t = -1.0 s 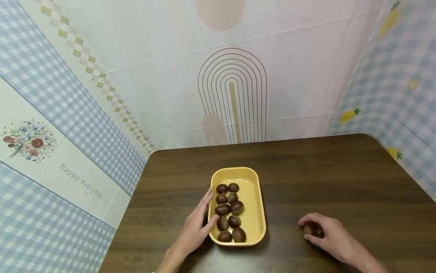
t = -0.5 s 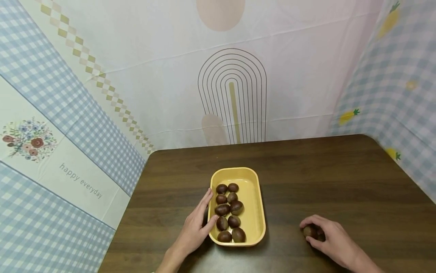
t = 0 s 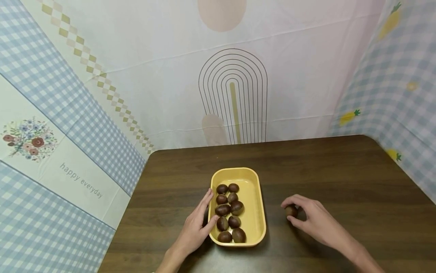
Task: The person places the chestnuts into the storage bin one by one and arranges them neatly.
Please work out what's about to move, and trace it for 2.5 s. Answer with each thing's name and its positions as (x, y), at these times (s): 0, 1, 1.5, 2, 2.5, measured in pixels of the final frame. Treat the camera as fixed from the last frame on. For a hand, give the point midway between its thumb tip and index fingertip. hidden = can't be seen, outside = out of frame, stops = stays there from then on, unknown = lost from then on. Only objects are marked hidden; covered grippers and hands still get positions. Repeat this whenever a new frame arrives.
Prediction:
brown chestnut: (292, 211) (251, 216) (249, 228) (250, 229) (253, 233)
right hand: (285, 213) (247, 218) (246, 229) (243, 230) unknown

